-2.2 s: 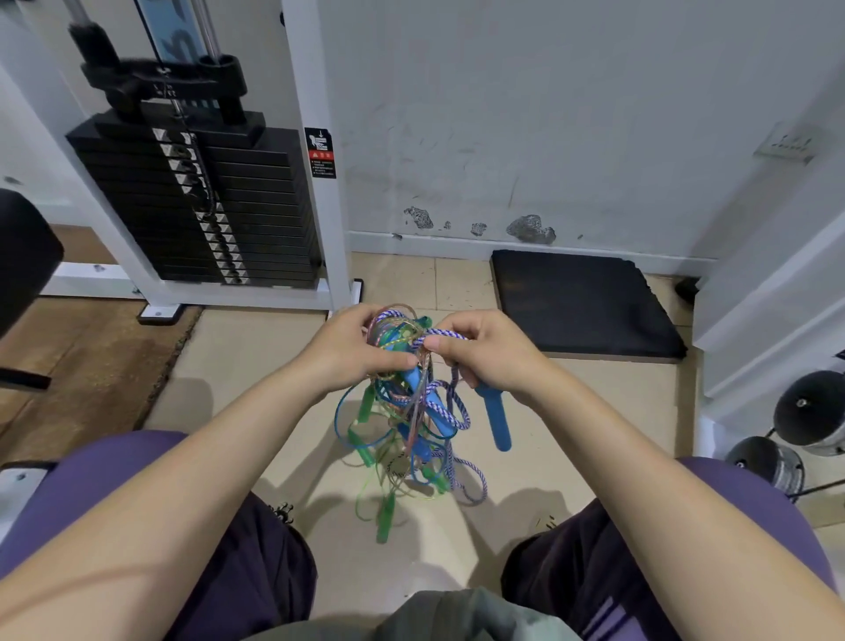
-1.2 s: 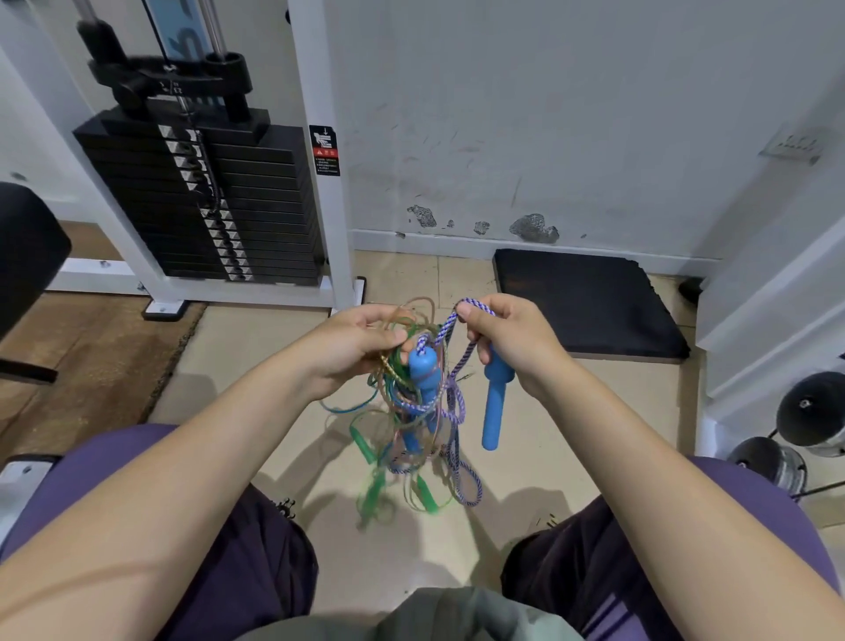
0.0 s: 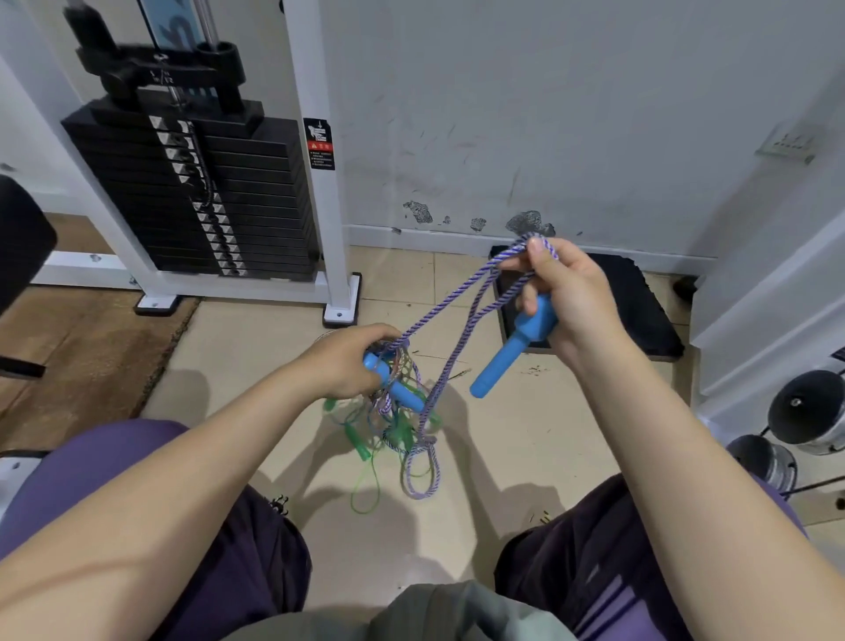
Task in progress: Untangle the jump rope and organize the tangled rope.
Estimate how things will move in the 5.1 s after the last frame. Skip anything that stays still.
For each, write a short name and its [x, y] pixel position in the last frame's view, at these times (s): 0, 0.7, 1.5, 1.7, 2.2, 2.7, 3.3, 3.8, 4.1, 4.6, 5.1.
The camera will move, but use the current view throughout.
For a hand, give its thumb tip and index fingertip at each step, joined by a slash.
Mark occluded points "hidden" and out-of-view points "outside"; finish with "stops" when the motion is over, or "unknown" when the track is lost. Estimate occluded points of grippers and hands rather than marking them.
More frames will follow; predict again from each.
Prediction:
tangled bunch of jump ropes with blue and green handles: [399, 403] [403, 421] [419, 383] [423, 388] [391, 377] [401, 399] [386, 361] [377, 418] [396, 434] [410, 422] [382, 449]
left hand: [379, 378]/[399, 342] [424, 372]/[418, 373] [408, 339]/[370, 343] [424, 345]/[397, 348] [383, 323]/[366, 310] [403, 309]/[398, 311] [344, 295]/[338, 304] [390, 309]/[383, 322] [386, 305]/[378, 319] [376, 332]/[374, 319] [412, 365]/[403, 375]
right hand: [526, 242]/[520, 256] [436, 319]/[432, 309] [445, 310]/[457, 332] [444, 304]/[452, 330] [533, 269]/[532, 283] [419, 357]/[426, 346] [508, 279]/[505, 296] [434, 350]/[440, 365] [420, 395]/[438, 395] [430, 356]/[439, 369] [457, 294]/[448, 307]

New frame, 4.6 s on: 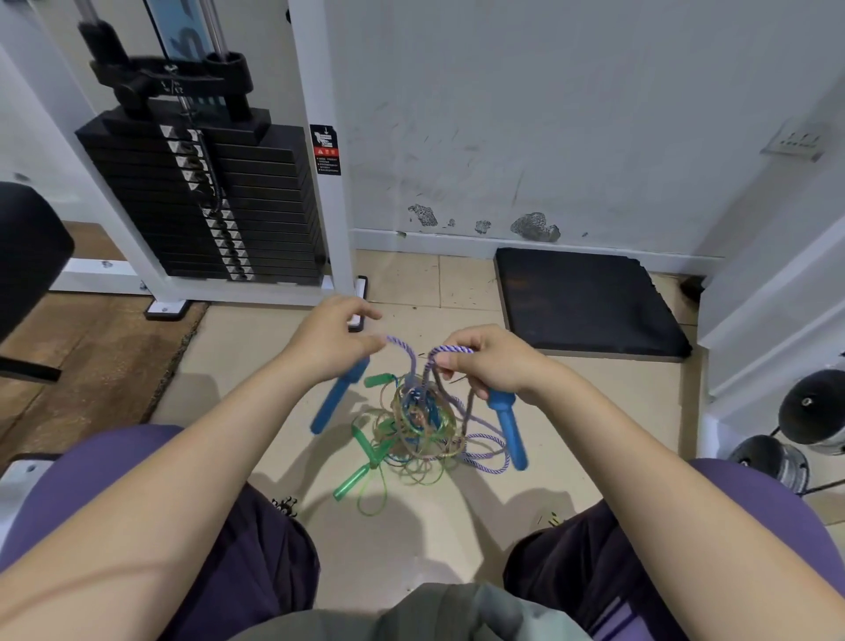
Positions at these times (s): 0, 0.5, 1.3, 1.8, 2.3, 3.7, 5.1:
tangled bunch of jump ropes with blue and green handles: [417, 423] [390, 450] [379, 413] [396, 418] [419, 367] [425, 380] [410, 367]
left hand: [384, 334]/[381, 321] [419, 366]/[411, 377] [400, 351]/[399, 356] [424, 364]/[422, 354] [395, 373]/[393, 356] [431, 361]/[431, 336] [409, 321]/[399, 314]
right hand: [436, 357]/[446, 370] [463, 295]/[454, 308] [485, 284]/[478, 297] [424, 364]/[439, 371] [471, 314]/[476, 329] [454, 298]/[459, 314] [442, 336]/[445, 342]

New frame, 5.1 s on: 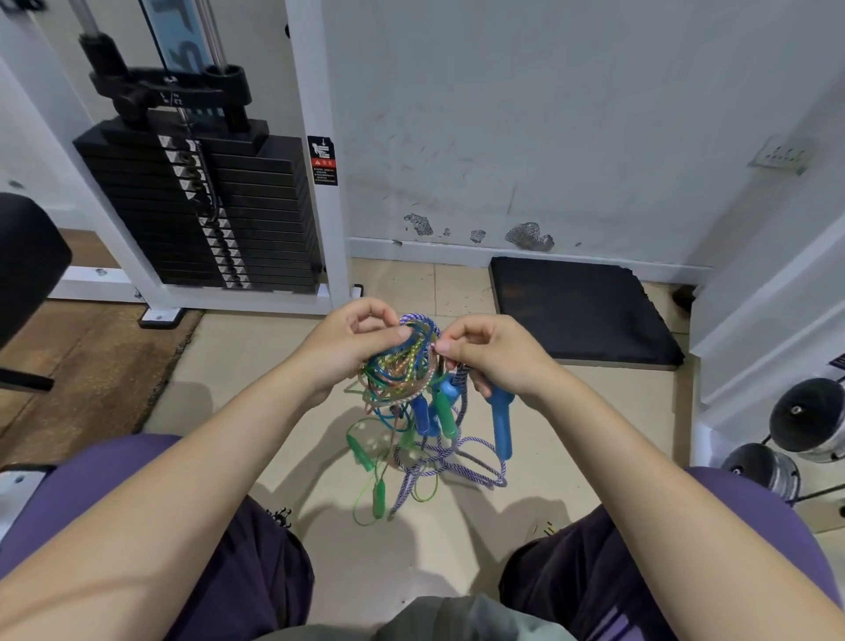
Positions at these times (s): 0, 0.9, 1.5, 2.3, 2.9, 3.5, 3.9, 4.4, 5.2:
tangled bunch of jump ropes with blue and green handles: [407, 377] [403, 412] [384, 428] [416, 385] [422, 400] [412, 369] [397, 366] [397, 358] [405, 355]
left hand: [406, 331]/[395, 325] [414, 388]/[407, 360] [425, 373]/[425, 381] [422, 417]/[400, 361] [420, 377]/[415, 375] [408, 348]/[409, 336] [408, 354]/[405, 341] [398, 346]/[395, 333] [397, 348]/[406, 322]
right hand: [438, 346]/[441, 352] [431, 327]/[440, 334] [441, 332]/[434, 306] [432, 341]/[451, 349] [442, 334]/[453, 329] [430, 360]/[448, 362] [429, 370]/[466, 371] [442, 345]/[460, 358] [430, 349]/[441, 372]

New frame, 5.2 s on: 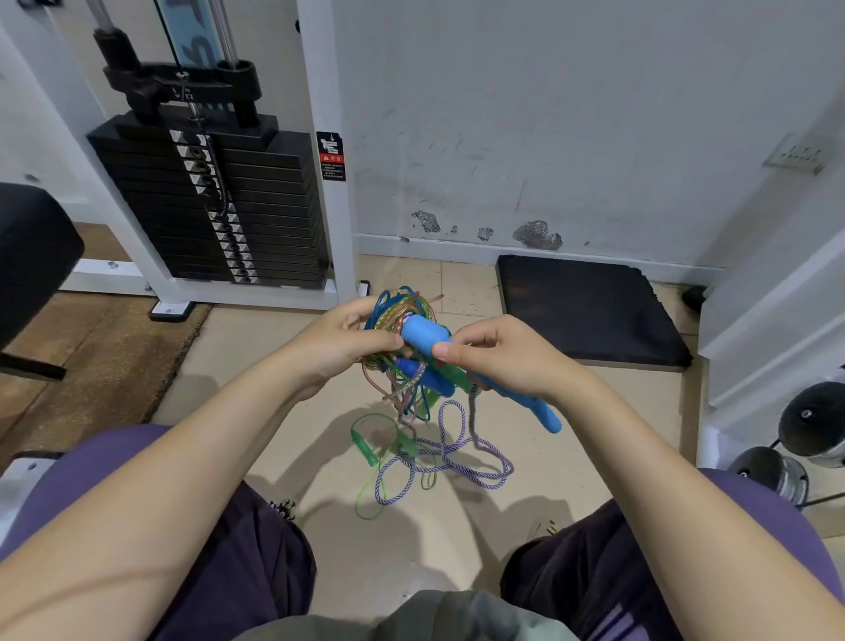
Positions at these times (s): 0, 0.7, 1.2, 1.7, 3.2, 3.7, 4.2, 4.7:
tangled bunch of jump ropes with blue and green handles: [409, 350] [408, 344] [406, 354] [420, 375] [421, 369] [418, 368] [423, 369] [419, 378]
left hand: [402, 343]/[411, 317] [374, 284]/[404, 308] [421, 327]/[412, 318] [416, 381]/[435, 347] [424, 346]/[424, 311] [427, 340]/[419, 315] [443, 381]/[427, 321] [422, 388]/[425, 338]
right hand: [434, 344]/[445, 367] [437, 341]/[454, 361] [434, 344]/[453, 370] [435, 364]/[421, 308] [429, 345]/[439, 311] [436, 336]/[434, 315] [419, 350]/[439, 331] [436, 340]/[429, 351]

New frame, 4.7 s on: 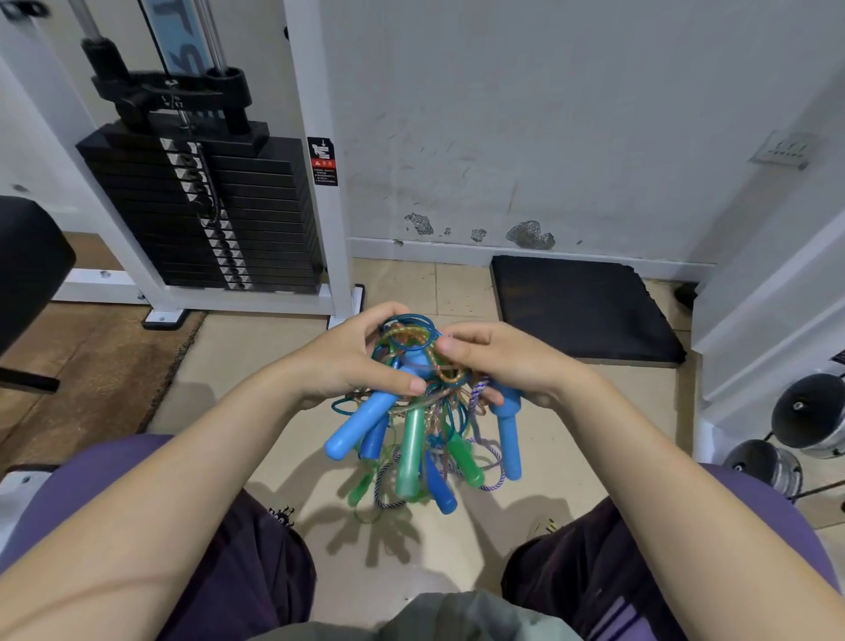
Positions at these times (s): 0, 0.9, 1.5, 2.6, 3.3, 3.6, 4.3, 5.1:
tangled bunch of jump ropes with blue and green handles: [415, 381] [417, 364] [412, 356] [413, 389] [412, 398] [397, 428] [422, 495] [434, 470]
left hand: [417, 391]/[420, 341] [413, 331]/[394, 341] [404, 322]/[389, 330] [431, 349]/[438, 322] [436, 361]/[420, 331] [420, 398]/[413, 380] [395, 301]/[386, 317] [432, 369]/[433, 381]
right hand: [430, 343]/[424, 354] [417, 344]/[443, 354] [423, 345]/[430, 350] [434, 336]/[441, 344] [430, 330]/[432, 341] [469, 295]/[469, 308] [440, 375]/[445, 382] [442, 353]/[448, 349]

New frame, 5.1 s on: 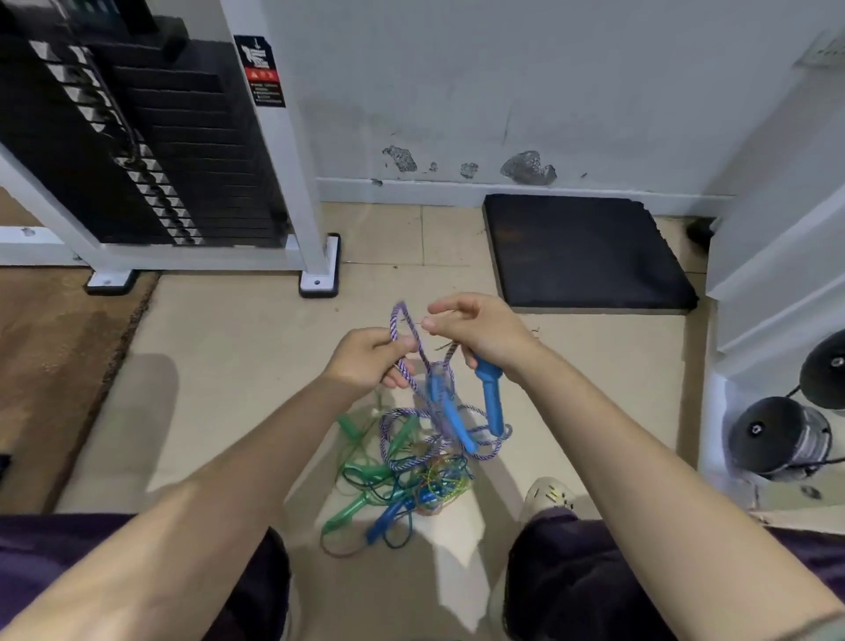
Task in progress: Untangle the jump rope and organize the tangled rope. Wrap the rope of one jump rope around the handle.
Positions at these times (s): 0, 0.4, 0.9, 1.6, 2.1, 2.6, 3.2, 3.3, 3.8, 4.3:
tangled bunch of jump ropes with blue and green handles: [416, 463] [421, 449] [426, 461] [438, 393] [394, 524] [373, 589] [349, 536] [349, 520] [371, 457] [387, 458]
left hand: [412, 341]/[414, 355] [397, 393]/[395, 398] [440, 454]/[435, 444] [363, 294]/[368, 307] [362, 125]/[383, 167] [411, 372]/[399, 370] [323, 169]/[343, 192] [360, 293]/[344, 277] [406, 371]/[404, 361] [403, 283]/[367, 309]
right hand: [422, 323]/[430, 316] [476, 383]/[480, 388] [443, 450]/[441, 448] [468, 361]/[463, 366] [384, 355]/[376, 325] [339, 172]/[336, 236] [383, 327]/[373, 347] [385, 297]/[374, 323] [437, 200]/[420, 230] [383, 311]/[409, 308]

